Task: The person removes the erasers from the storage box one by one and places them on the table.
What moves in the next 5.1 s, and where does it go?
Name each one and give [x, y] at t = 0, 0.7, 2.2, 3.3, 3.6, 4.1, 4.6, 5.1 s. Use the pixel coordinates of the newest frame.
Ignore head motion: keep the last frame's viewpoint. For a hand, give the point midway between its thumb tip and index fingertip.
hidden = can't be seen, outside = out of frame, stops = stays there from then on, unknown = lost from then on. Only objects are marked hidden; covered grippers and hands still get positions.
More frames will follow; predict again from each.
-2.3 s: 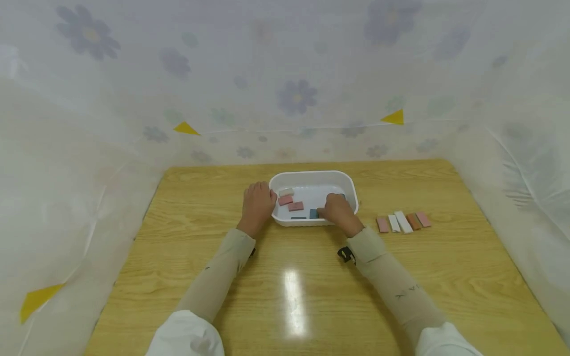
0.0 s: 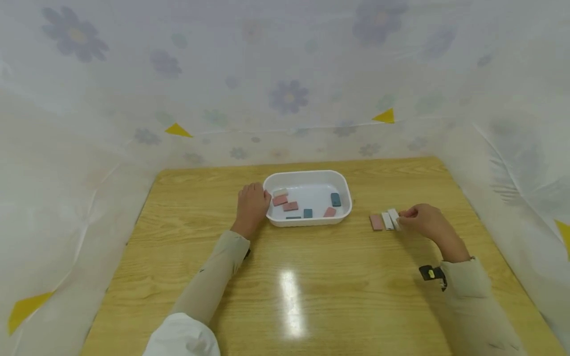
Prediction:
tan eraser: [402, 220] [421, 231] hidden hidden hidden hidden hidden hidden
pink eraser: [330, 212] [330, 212] [330, 212] [330, 212] [329, 212] [327, 209] [321, 209] [332, 199]
right hand: [405, 219] [425, 232] [370, 204] [332, 207] [329, 211] [330, 211] [325, 209] [340, 202]

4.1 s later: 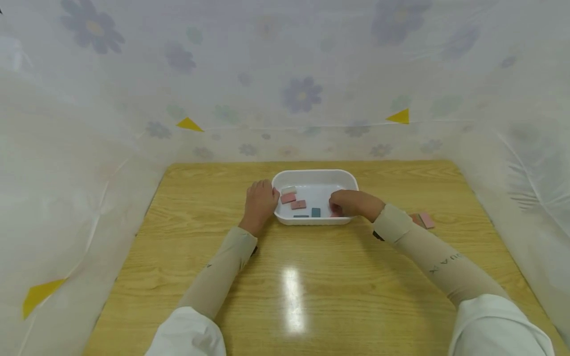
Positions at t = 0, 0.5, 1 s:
pink eraser: [336, 210] [330, 209] [342, 199]
right hand: [339, 211] [334, 210] [349, 202]

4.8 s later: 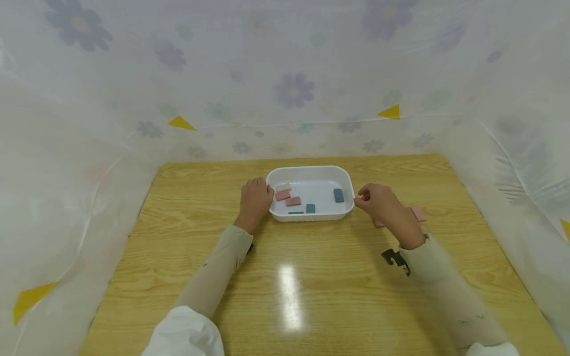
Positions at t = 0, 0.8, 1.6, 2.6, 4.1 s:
blue eraser: [311, 209] [311, 209] [310, 209] [306, 207] [339, 207]
right hand: [360, 199] [325, 207] [315, 207] [311, 209] [345, 209]

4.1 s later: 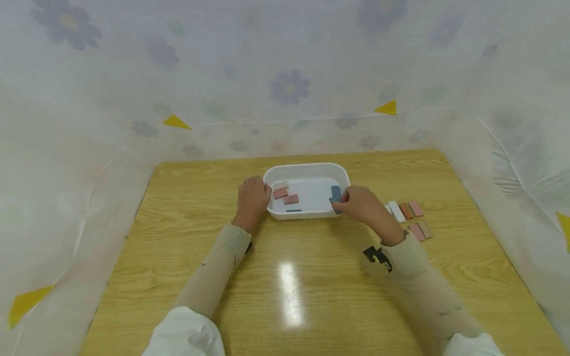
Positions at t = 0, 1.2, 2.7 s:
blue eraser: [336, 205] [405, 222] [403, 226]
right hand: [342, 207] [409, 227] [407, 229]

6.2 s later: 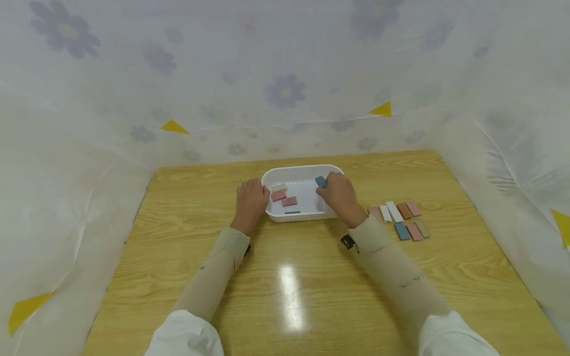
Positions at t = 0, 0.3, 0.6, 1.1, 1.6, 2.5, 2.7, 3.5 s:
blue eraser: [322, 182] [324, 181] [329, 183] [374, 190] [388, 215] [392, 228] [391, 228] hidden
right hand: [326, 189] [328, 185] [333, 186] [377, 193] [391, 216] [398, 237] [396, 236] [349, 196]

